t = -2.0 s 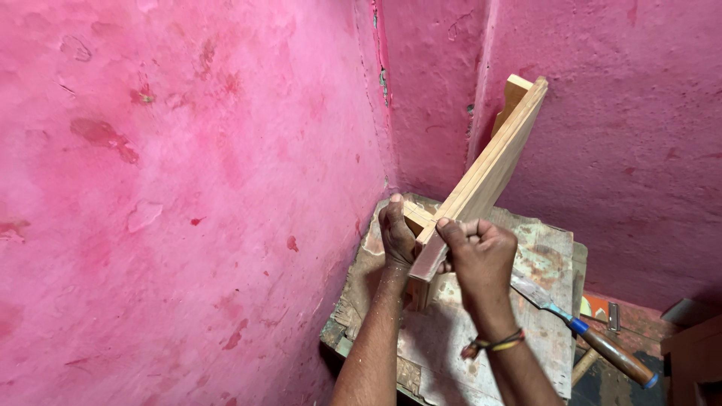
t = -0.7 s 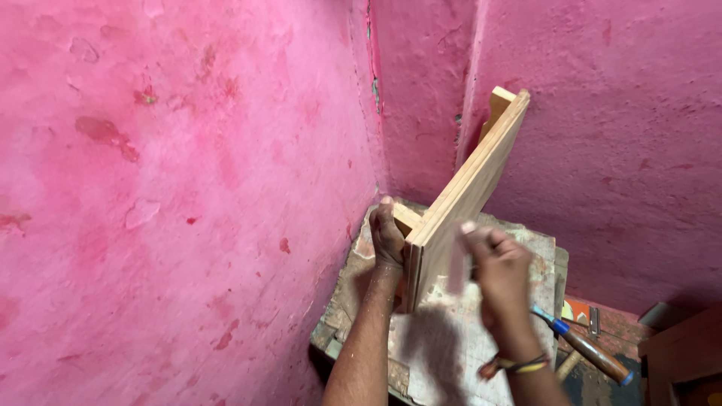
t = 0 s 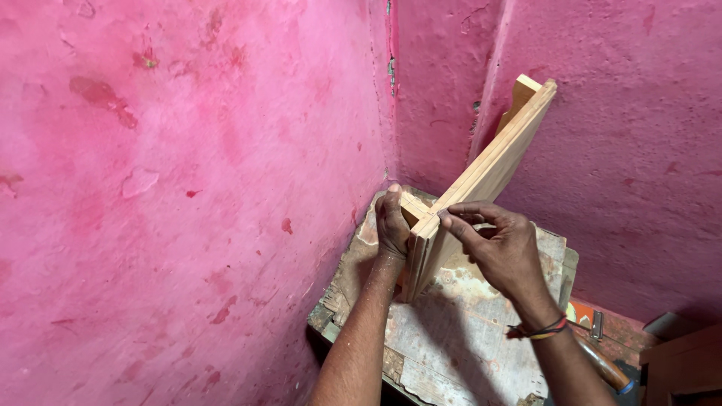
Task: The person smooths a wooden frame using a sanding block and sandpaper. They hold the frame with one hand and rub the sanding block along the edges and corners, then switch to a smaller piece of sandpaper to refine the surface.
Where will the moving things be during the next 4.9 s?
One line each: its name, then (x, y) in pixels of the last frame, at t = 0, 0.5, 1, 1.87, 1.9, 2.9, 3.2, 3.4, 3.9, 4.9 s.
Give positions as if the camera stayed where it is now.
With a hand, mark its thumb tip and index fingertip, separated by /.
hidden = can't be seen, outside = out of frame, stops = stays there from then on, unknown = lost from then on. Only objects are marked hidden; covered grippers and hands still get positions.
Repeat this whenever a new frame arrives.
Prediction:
folded reddish-brown sandpaper: (443, 221) (445, 217) (426, 235) (447, 222) (443, 228) (445, 229) (449, 227) (430, 245) (439, 229) (455, 221)
right hand: (448, 222)/(450, 214) (452, 214)/(452, 206) (435, 238)/(436, 231) (450, 212)/(450, 211) (448, 214)/(448, 213) (449, 212)/(451, 212) (454, 204)/(454, 208) (435, 235)/(437, 237) (445, 216)/(447, 220) (460, 213)/(460, 213)

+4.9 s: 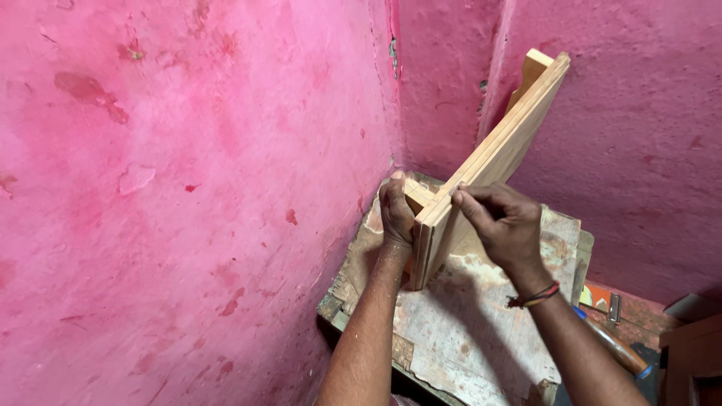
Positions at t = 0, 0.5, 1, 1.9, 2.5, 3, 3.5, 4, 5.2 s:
folded reddish-brown sandpaper: (456, 208) (443, 224) (446, 223) (464, 199) (453, 217) (436, 228) (457, 222) (454, 215) (535, 143)
left hand: (396, 176)/(409, 188) (395, 176)/(408, 184) (394, 180)/(417, 195) (394, 176)/(412, 189) (393, 179)/(415, 190) (393, 179)/(414, 190) (394, 182)/(416, 189) (397, 178)/(416, 200) (392, 179)/(414, 189)
right hand: (461, 199)/(461, 200) (448, 218)/(450, 226) (451, 211)/(453, 223) (470, 195)/(468, 194) (459, 210)/(458, 218) (442, 227)/(442, 228) (464, 210)/(463, 217) (457, 224)/(453, 222) (556, 126)/(555, 125)

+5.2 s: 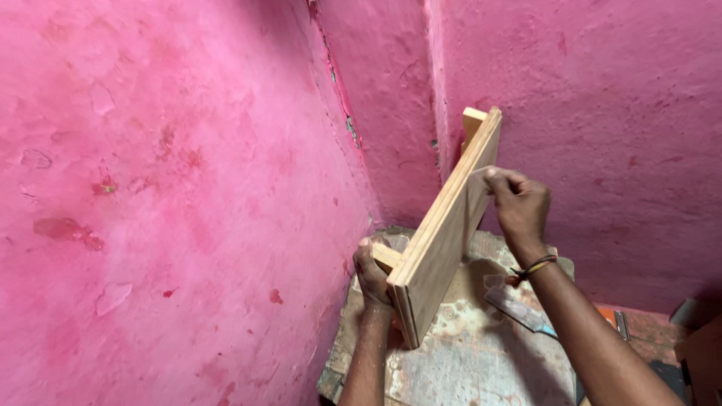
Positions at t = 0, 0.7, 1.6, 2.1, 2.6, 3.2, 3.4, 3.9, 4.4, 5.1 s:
wooden frame with two legs: (447, 222) (447, 223) (436, 217) (431, 223) (435, 225) (438, 224) (442, 229) (443, 228) (446, 225) (440, 224)
folded reddish-brown sandpaper: (477, 189) (467, 190) (426, 228) (439, 200) (445, 195) (511, 288) (524, 296) (540, 321) (483, 390) hidden
chisel with wooden handle and blue collar: (555, 335) (555, 335) (555, 335) (555, 335) (555, 335) (555, 335) (555, 335) (567, 352) outside (367, 381)
left hand: (361, 242)/(384, 246) (381, 246)/(386, 240) (359, 241)/(384, 249) (358, 236)/(383, 249) (391, 259)/(370, 240) (354, 239)/(377, 242) (359, 242)/(384, 249) (360, 242)/(385, 254) (370, 236)/(382, 261) (369, 240)/(385, 262)
right hand: (489, 173)/(489, 171) (470, 166)/(470, 193) (435, 202)/(435, 229) (446, 181)/(443, 206) (454, 172)/(449, 197) (508, 260)/(499, 263) (503, 301)/(515, 311) (537, 338)/(552, 335) (488, 401)/(500, 400) (356, 366)/(373, 359)

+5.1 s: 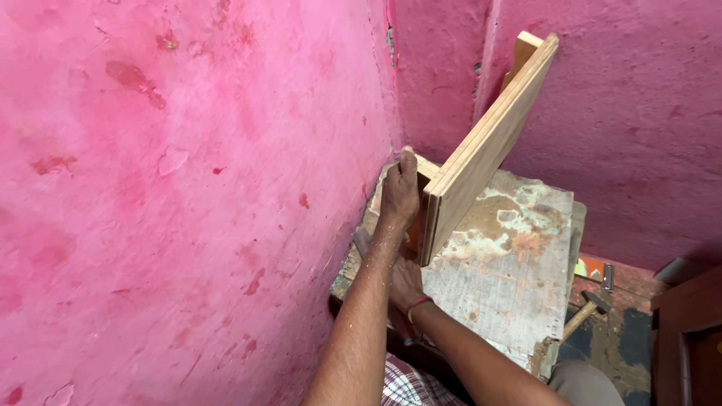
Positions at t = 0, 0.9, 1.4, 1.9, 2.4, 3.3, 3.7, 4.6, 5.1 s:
wooden frame with two legs: (485, 144) (531, 172) (518, 201) (482, 240) (464, 266) (433, 255) (432, 252) (450, 241) (449, 239)
folded reddish-brown sandpaper: hidden (544, 203) (549, 223) (514, 231) (495, 239) (450, 309) (450, 266) (458, 256) (457, 239)
left hand: (410, 151)/(419, 178) (431, 193)/(437, 220) (434, 261)/(439, 256) (410, 323)/(410, 319) (474, 353)/(447, 319) (411, 326)/(413, 335) (413, 328)/(415, 339) (430, 203)/(468, 209) (434, 196)/(469, 204)
right hand: (372, 271)/(387, 269) (544, 196)/(531, 184) (537, 214)/(507, 224) (504, 223)/(488, 224) (491, 230)/(486, 249) (448, 287)/(458, 320) (448, 243)/(458, 280) (460, 233)/(465, 270) (457, 216)/(464, 254)

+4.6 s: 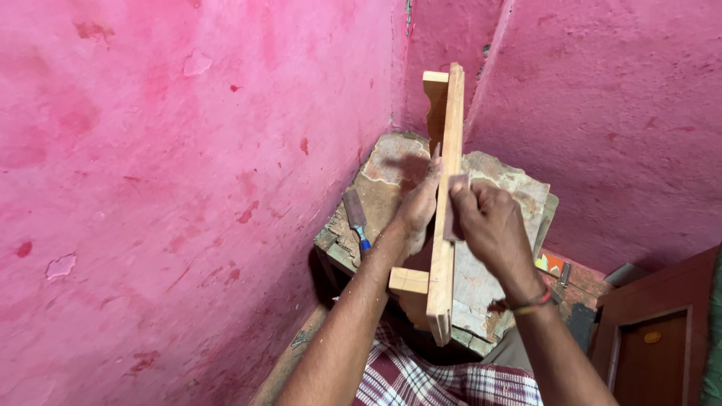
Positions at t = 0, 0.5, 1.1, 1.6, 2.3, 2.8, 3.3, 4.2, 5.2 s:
wooden frame with two legs: (446, 201) (445, 199) (448, 191) (453, 192) (449, 195) (460, 188) (466, 189) (451, 195) (445, 202)
folded reddish-brown sandpaper: (455, 209) (456, 193) (453, 231) (459, 225) (457, 199) (473, 186) (480, 183) (483, 188) (465, 176)
left hand: (434, 160)/(465, 175) (438, 154)/(466, 171) (439, 154)/(440, 140) (446, 154)/(444, 134) (442, 158)/(443, 148) (456, 149)/(451, 134) (462, 148)/(458, 132) (454, 112)/(449, 117) (444, 115)/(449, 131)
right hand: (460, 187)/(459, 223) (458, 172)/(460, 208) (457, 207)/(458, 242) (462, 202)/(463, 232) (460, 180)/(457, 208) (474, 162)/(469, 196) (481, 158)/(481, 195) (471, 159)/(479, 194) (455, 176)/(471, 193)

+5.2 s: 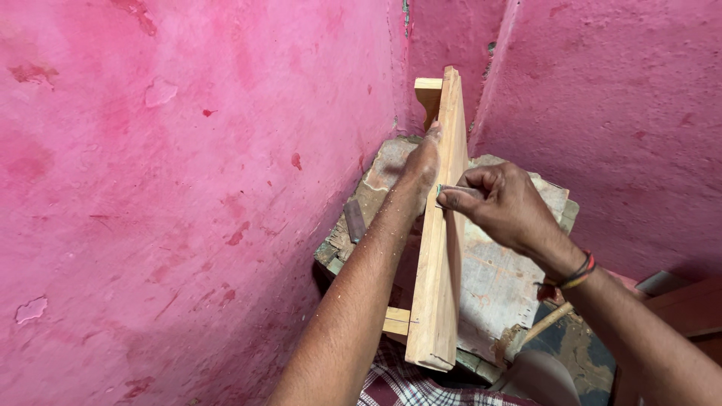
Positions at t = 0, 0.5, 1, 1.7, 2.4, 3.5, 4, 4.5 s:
folded reddish-brown sandpaper: (453, 196) (454, 189) (453, 182) (452, 272) (456, 247) (452, 283) (458, 266) (462, 299)
left hand: (436, 126)/(446, 140) (432, 127)/(435, 146) (432, 126)/(442, 142) (437, 125)/(440, 129) (439, 126)/(441, 119) (443, 121)/(443, 109) (443, 117)/(444, 106) (448, 118)/(449, 109)
right hand: (443, 196)/(461, 214) (448, 182)/(459, 204) (445, 178)/(459, 198) (440, 271)/(460, 294) (450, 240)/(455, 264) (447, 279)/(465, 308) (443, 263)/(453, 283) (452, 297)/(468, 326)

